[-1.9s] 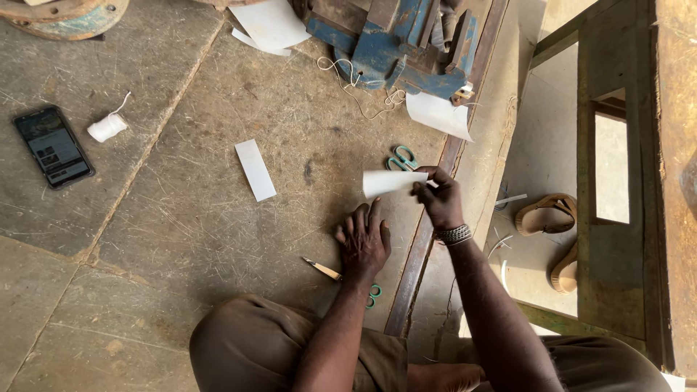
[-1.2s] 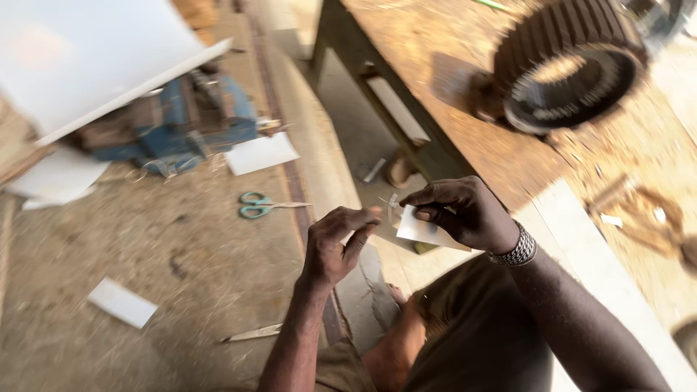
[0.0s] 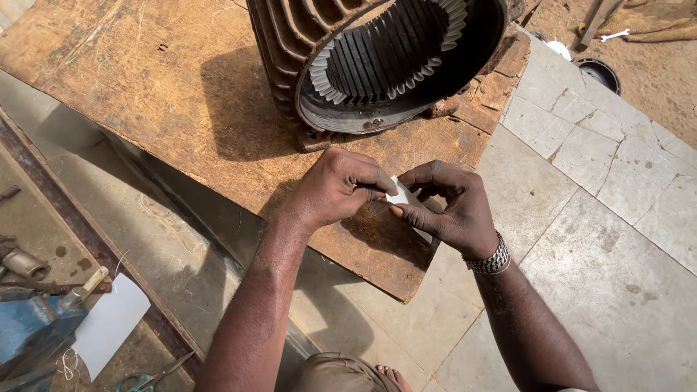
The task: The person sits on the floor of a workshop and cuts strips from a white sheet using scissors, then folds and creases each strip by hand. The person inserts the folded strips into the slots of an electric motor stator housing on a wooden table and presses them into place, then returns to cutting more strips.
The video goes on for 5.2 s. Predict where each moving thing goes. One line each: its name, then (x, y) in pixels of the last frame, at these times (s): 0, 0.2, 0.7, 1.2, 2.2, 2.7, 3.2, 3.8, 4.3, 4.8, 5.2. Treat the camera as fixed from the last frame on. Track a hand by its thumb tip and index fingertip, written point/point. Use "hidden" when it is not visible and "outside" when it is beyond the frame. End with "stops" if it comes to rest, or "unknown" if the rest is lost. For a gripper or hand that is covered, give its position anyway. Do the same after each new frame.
white paper strip: (401, 196) (407, 149) (388, 111) hidden hidden (385, 113) (386, 107) (388, 100) (387, 98) stops
left hand: (382, 191)/(397, 184) (369, 145)/(362, 120) (393, 184)/(380, 146) (387, 176)/(386, 150) (385, 166)/(388, 147) (377, 158)/(377, 146) (383, 163)/(351, 125) (375, 170)/(352, 126) (372, 168)/(350, 125) (377, 167)/(366, 125) (384, 164)/(379, 126)
right hand: (397, 210)/(404, 183) (401, 144)/(414, 131) (383, 102)/(394, 99) (386, 97)/(394, 96) (385, 98)/(395, 93) (385, 110)/(395, 111) (389, 105)/(397, 106) (388, 116)/(396, 119) (378, 101)/(389, 104) (383, 161)/(386, 106) (386, 167)/(385, 106)

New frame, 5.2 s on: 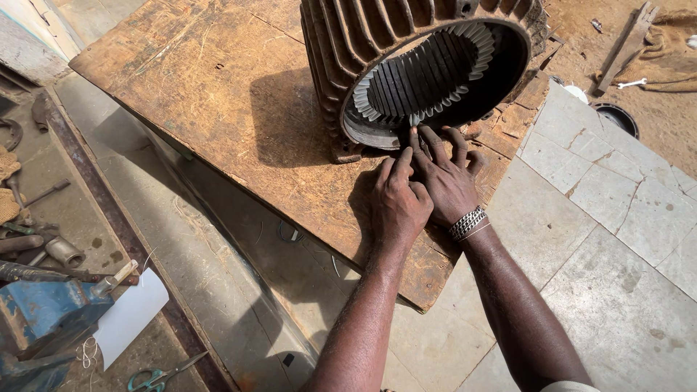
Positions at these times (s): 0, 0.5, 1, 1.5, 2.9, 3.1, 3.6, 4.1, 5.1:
finned motor stator housing: (419, 63) (419, 63) (419, 63) (419, 63) (450, 94) (449, 96) (430, 103) (437, 120) (415, 126)
left hand: (409, 184)/(406, 149) (410, 181)/(406, 147) (410, 181)/(406, 148) (379, 173)/(369, 149) (367, 145)/(341, 127) (471, 225)/(402, 180) (385, 191)/(381, 178) (381, 166)/(380, 158) (373, 163)/(376, 162)
right hand: (410, 188)/(413, 130) (411, 181)/(413, 127) (410, 178)/(412, 126) (419, 171)/(425, 129) (515, 199)/(493, 167) (587, 121)/(559, 108) (552, 39)/(500, 21) (552, 69)/(506, 51) (535, 74)/(492, 57)

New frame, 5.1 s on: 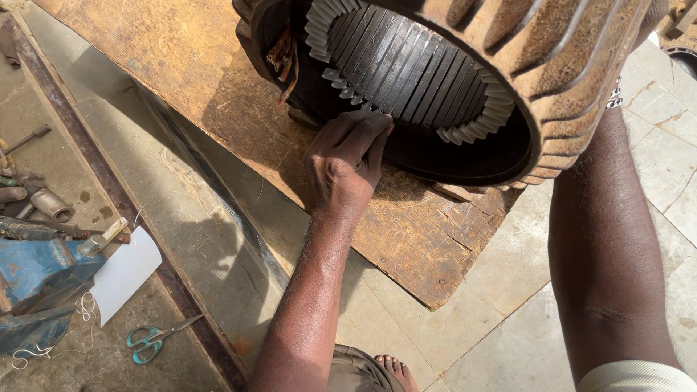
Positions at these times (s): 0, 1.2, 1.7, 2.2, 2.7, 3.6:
finned motor stator housing: (441, 71) (459, 60) (456, 53) (441, 54) (445, 45) (449, 35)
left hand: (382, 121)/(387, 119) (381, 132)/(387, 116) (375, 121)/(370, 124) (379, 117)/(382, 122) (379, 114)/(381, 121) (269, 85)/(229, 54)

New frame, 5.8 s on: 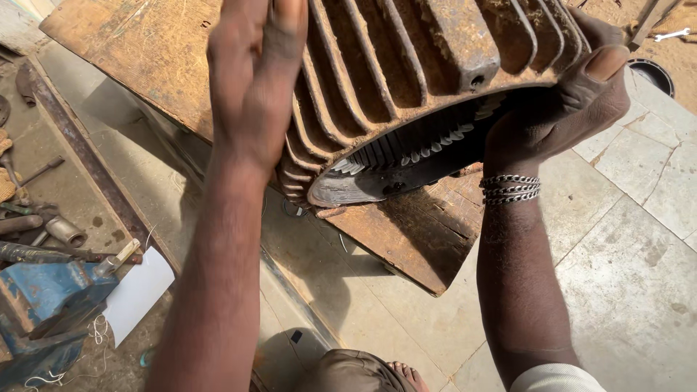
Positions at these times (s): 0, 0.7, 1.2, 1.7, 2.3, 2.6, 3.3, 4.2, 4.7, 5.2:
finned motor stator housing: (430, 87) (388, 96) (371, 94) (360, 91) (386, 82) (392, 72) (369, 74) (227, 200) stops
right hand: (610, 76)/(563, 19) (429, 149)/(433, 143) (408, 154)/(408, 136) (411, 152)/(408, 136) (409, 159)/(408, 138) (402, 166)/(403, 141) (416, 191)/(422, 130) (428, 139)/(434, 116) (339, 227)/(332, 210) (168, 280)/(155, 271)

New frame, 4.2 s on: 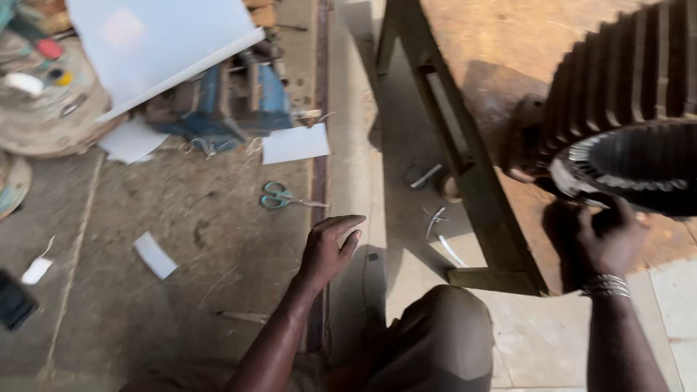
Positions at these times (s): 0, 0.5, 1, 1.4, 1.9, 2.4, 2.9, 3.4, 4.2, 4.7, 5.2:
white paper strip: (155, 256) (132, 265) (138, 258) (166, 239) (118, 251) (146, 247) (175, 244) (205, 240) (153, 255) (158, 252) (159, 252)
white paper sheet: (295, 144) (295, 144) (297, 142) (233, 212) (167, 217) (204, 222) (201, 223) (257, 214) (237, 213) stops
left hand: (356, 231)/(361, 216) (183, 254)/(136, 271) (204, 260)/(163, 263) (243, 230)/(252, 223) (166, 246)/(139, 253) (209, 235)/(200, 223) (225, 235)/(218, 223) (250, 237)/(245, 223) (230, 233)/(231, 217) stops
right hand: (582, 211)/(600, 199) (471, 217)/(476, 202) (305, 160)/(302, 147) (265, 241)/(245, 237) (264, 280)/(258, 267) (237, 281)/(218, 255) (259, 284)/(253, 252) (269, 250)/(279, 247) (264, 244)/(266, 234) (276, 247)/(275, 242) (276, 248)/(277, 243)

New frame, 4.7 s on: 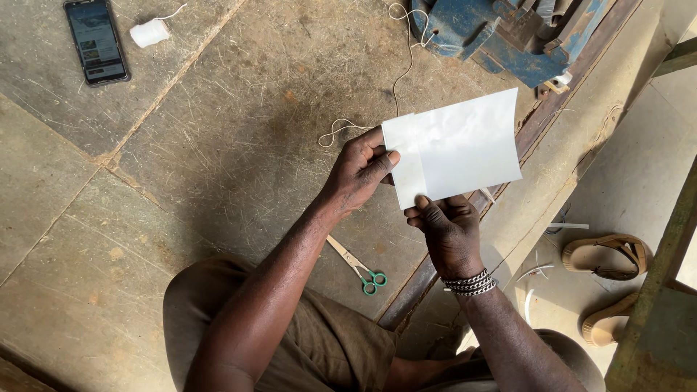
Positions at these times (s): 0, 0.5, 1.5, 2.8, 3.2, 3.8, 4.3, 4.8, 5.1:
white paper strip: (405, 161) (404, 161) (402, 162) (416, 145) (378, 103) (371, 97) (384, 103) (392, 111) (390, 111)
white paper sheet: (454, 147) (452, 147) (449, 148) (467, 141) (423, 91) (418, 84) (435, 94) (444, 104) (441, 104)
green-handled scissors: (355, 264) (355, 264) (355, 264) (355, 264) (357, 262) (379, 252) (424, 213) (423, 208) (421, 207)
left hand: (398, 153)/(407, 139) (396, 156)/(405, 134) (393, 155)/(402, 133) (407, 169)/(404, 169) (373, 132)/(372, 131) (366, 126)/(363, 125) (375, 134)/(373, 133) (383, 141)/(381, 141) (382, 142)/(378, 143)
right hand: (425, 202)/(425, 195) (423, 203)/(424, 197) (421, 203)/(422, 195) (429, 188)/(429, 180) (370, 281)/(374, 269) (401, 278)/(395, 266) (427, 265)/(420, 242) (422, 260)/(417, 238) (421, 259)/(416, 239)

